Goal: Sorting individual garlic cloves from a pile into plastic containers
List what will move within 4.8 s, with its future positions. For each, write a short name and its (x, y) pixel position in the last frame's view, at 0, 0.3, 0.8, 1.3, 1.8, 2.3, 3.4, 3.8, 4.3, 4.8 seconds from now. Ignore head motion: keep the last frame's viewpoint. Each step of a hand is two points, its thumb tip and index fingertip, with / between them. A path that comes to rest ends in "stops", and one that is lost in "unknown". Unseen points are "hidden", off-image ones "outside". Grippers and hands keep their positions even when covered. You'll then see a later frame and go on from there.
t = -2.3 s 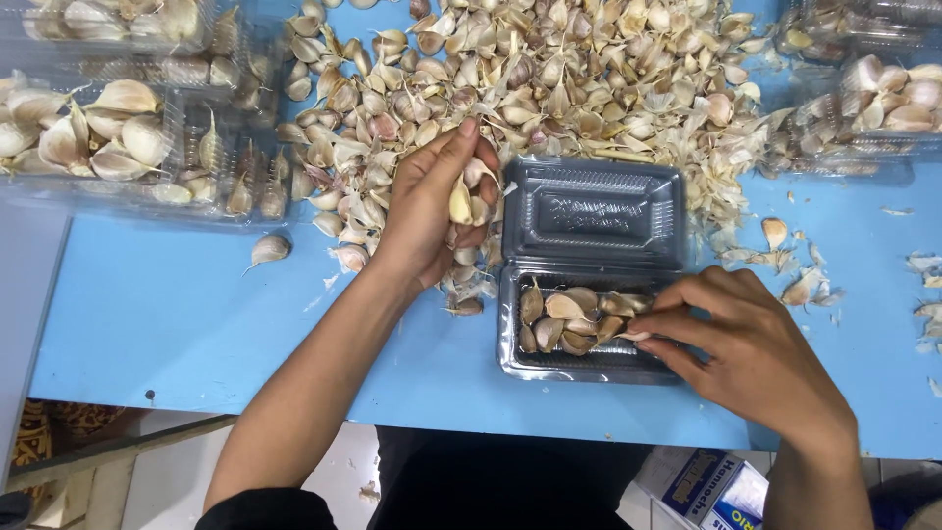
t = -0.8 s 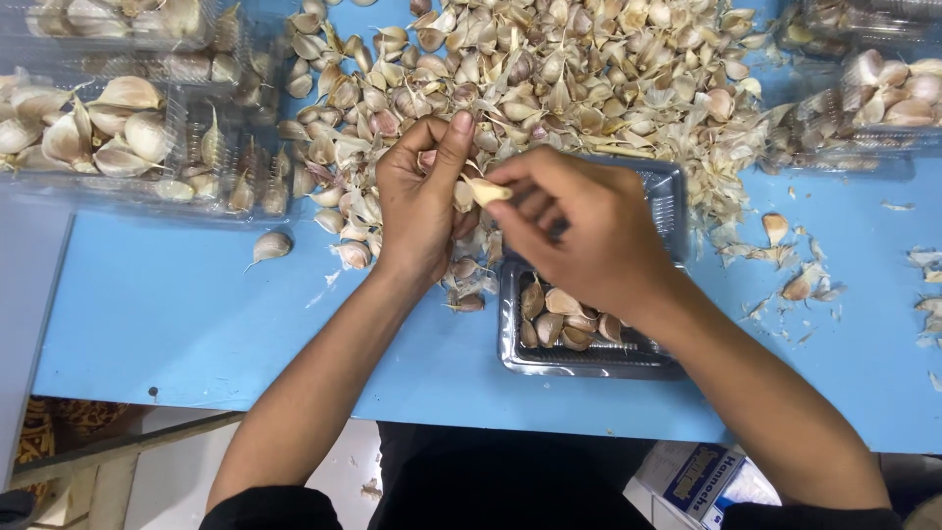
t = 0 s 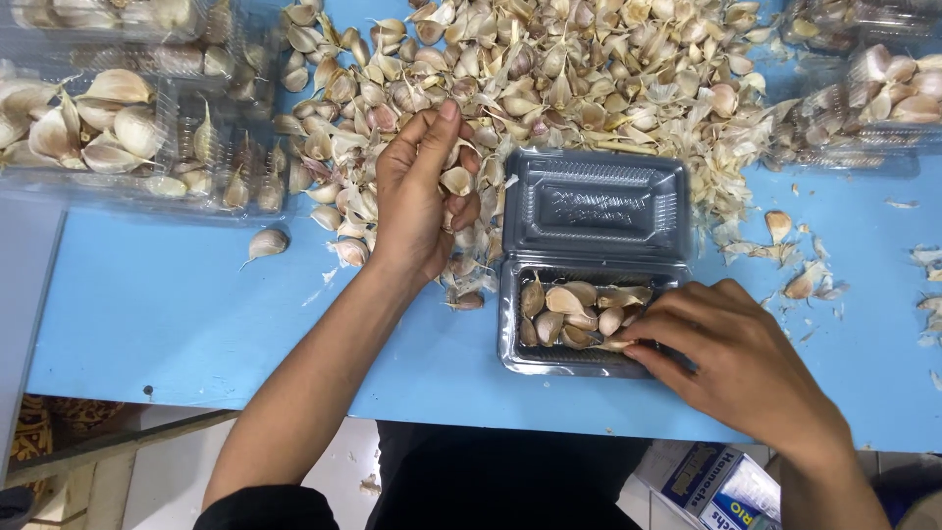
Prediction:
small beige garlic clove: hidden hidden (473, 215) (548, 233) (665, 289) (650, 296) stops
large pink garlic clove: (456, 181) (454, 194) (481, 185) (485, 176) (487, 162) (505, 166) (630, 268) (662, 337) (656, 332) (656, 332)
left hand: (452, 108)/(466, 138) (459, 115)/(470, 149) (471, 129)/(503, 179) (476, 127)/(504, 172) (486, 148)/(490, 152) (520, 172)/(531, 158) (483, 149)/(522, 172) (500, 149)/(501, 157) (482, 184)/(502, 158) (440, 186)/(499, 141)
right hand: (628, 355)/(623, 340) (687, 310)/(690, 282) (518, 238)/(497, 225) (560, 246)/(555, 224) (673, 289)/(671, 284) (665, 284)/(673, 284) (655, 268)/(643, 253) (703, 315)/(660, 323) (688, 238)/(688, 214) (666, 184)/(676, 145)

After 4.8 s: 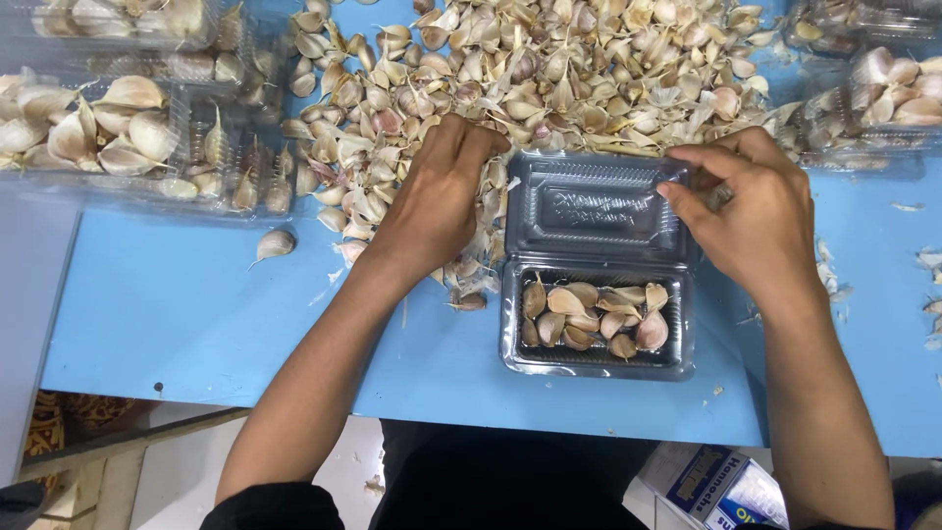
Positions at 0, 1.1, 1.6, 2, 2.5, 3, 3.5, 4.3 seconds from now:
clear plastic clamshell container: (599, 265) (601, 270) (604, 277) (604, 284) (598, 317) (599, 316) (600, 323) (615, 323)
large pink garlic clove: (652, 331) (652, 331) (652, 331) (652, 331) (652, 331) (655, 337) (654, 347) (668, 346)
left hand: (441, 189)/(498, 144) (527, 178)/(534, 148) (545, 191)/(540, 185) (538, 195)/(539, 198) (552, 287)/(562, 284) (564, 321)/(553, 261) (567, 322)/(555, 292) (578, 327)/(589, 320)
right hand: (665, 186)/(674, 149) (716, 163)/(714, 166) (713, 189)/(724, 187) (731, 189)/(724, 206) (787, 290)/(737, 247) (653, 335)/(656, 260) (644, 340)/(662, 282) (661, 345)/(676, 296)

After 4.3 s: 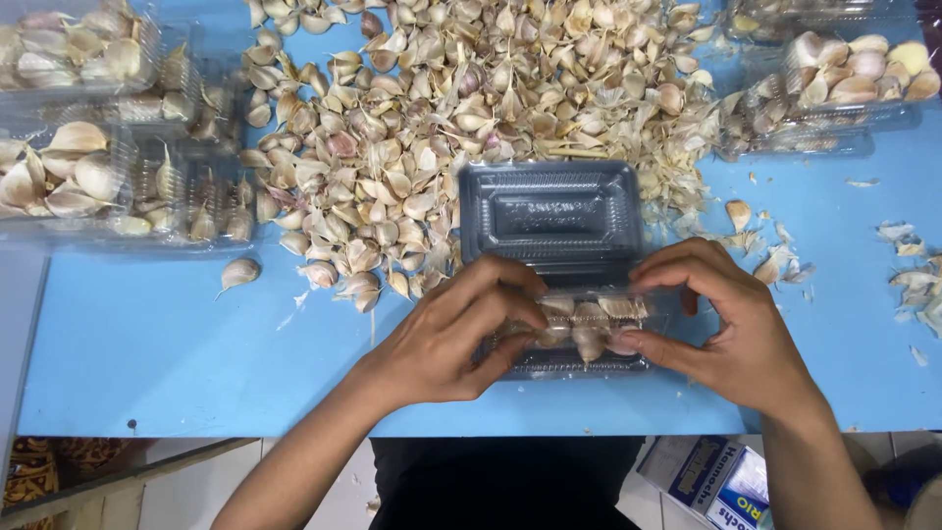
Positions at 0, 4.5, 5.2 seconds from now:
left hand: (530, 330)/(539, 323) (405, 136)/(388, 75) (429, 130)/(408, 89)
right hand: (622, 342)/(632, 291) (928, 131)/(892, 119) (859, 111)/(883, 75)

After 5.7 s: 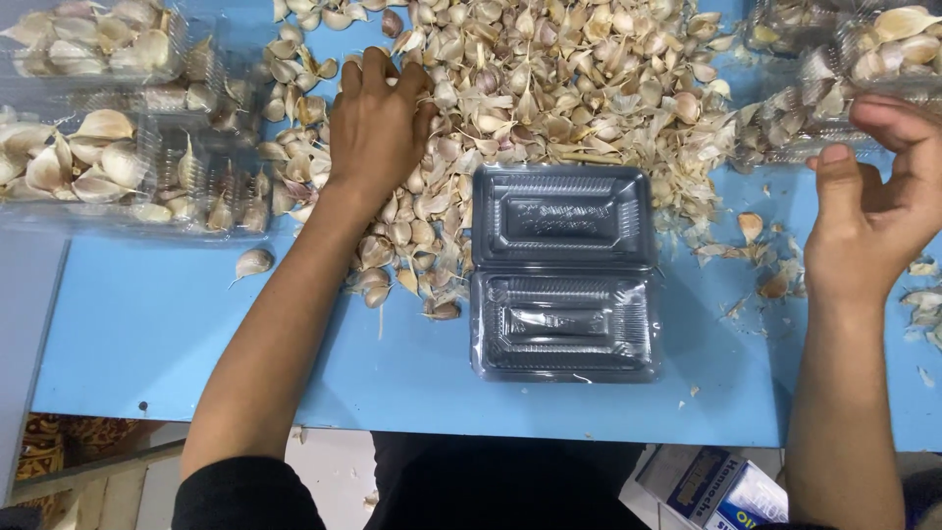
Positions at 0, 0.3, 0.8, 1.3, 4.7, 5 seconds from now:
handful of garlic cloves: hidden (401, 87) (389, 28) (470, 105) hidden (434, 91)
small pale garlic clove: hidden hidden hidden hidden (603, 152) (583, 167)
left hand: (425, 105)/(416, 77) (404, 89)/(408, 65) (401, 23)/(397, 11) (451, 30)/(474, 49) unknown
right hand: (838, 140)/(860, 121) (820, 141)/(838, 124) (791, 144)/(803, 132) (576, 218)/(583, 164) (605, 155)/(598, 143) (587, 169)/(572, 151)

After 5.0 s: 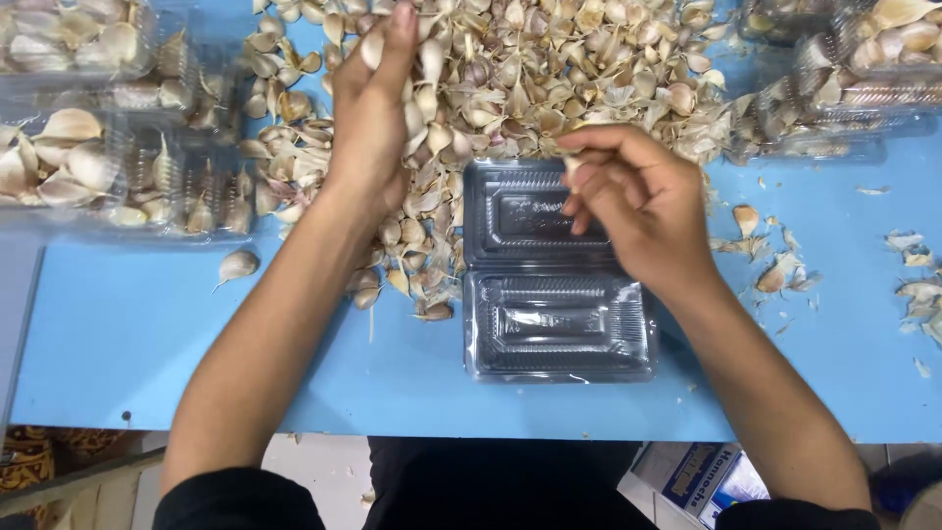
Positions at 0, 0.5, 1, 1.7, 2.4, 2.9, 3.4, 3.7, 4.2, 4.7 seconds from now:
handful of garlic cloves: (417, 91) (394, 153) (406, 190) (425, 214) (413, 209) (413, 209) (413, 208) (415, 207) (419, 212) (424, 221)
small pale garlic clove: (573, 168) (504, 197) (490, 185) (527, 223) (568, 262) (549, 285) (531, 305) (522, 307) (506, 300) (503, 296)
slender pink-brown garlic clove: hidden hidden (457, 159) (566, 192) (531, 274) (496, 311) stops
garlic clove with a long thin tip: hidden hidden hidden hidden hidden hidden hidden (445, 169) (449, 173) (461, 181)
left hand: (404, 12)/(428, 40) (407, 123)/(417, 134) (430, 153)/(450, 147) (459, 181)/(474, 167) (434, 165)/(452, 150) (435, 164)/(452, 146) (434, 167)/(450, 147) (435, 167)/(441, 148) (443, 173)/(454, 151) (453, 182)/(478, 165)
right hand: (577, 170)/(561, 151) (506, 216)/(474, 187) (476, 197)/(470, 149) (558, 211)/(555, 179) (533, 290)/(521, 267) (509, 317)/(488, 300) (533, 308)/(503, 289) (528, 311)/(526, 308) (553, 298)/(523, 305) (519, 280)/(515, 262)

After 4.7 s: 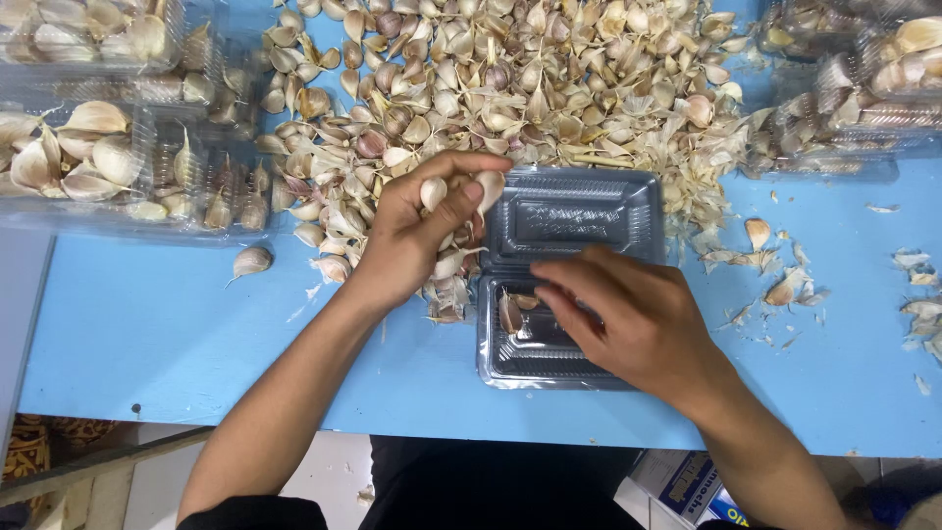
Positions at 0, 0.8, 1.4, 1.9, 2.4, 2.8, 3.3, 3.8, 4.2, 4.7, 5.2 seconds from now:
handful of garlic cloves: (449, 225) (472, 267) (463, 251) (453, 244) (442, 231) (442, 229) (443, 229) (441, 230) (438, 234) (430, 236) (459, 275)
garlic clove with a long thin tip: (489, 187) (543, 268) (536, 299) (543, 305) (570, 290) (569, 289) (562, 291) (562, 286) (538, 318) (536, 318) (531, 340)
left hand: (481, 188)/(506, 172) (518, 247)/(548, 209) (504, 219)/(526, 206) (494, 205)/(514, 205) (478, 190)/(496, 191) (478, 187)/(496, 190) (480, 188)/(497, 191) (478, 185)/(490, 197) (451, 161)/(467, 216) (434, 168)/(449, 189) (505, 243)/(503, 265)
right hand: (542, 288)/(540, 271) (547, 280)/(545, 246) (537, 309)/(540, 285) (543, 312)/(541, 289) (577, 295)/(592, 300) (575, 295)/(594, 299) (568, 302)/(561, 278) (572, 296)/(569, 275) (556, 318)/(563, 316) (562, 319)/(562, 321) (520, 281)/(512, 223)

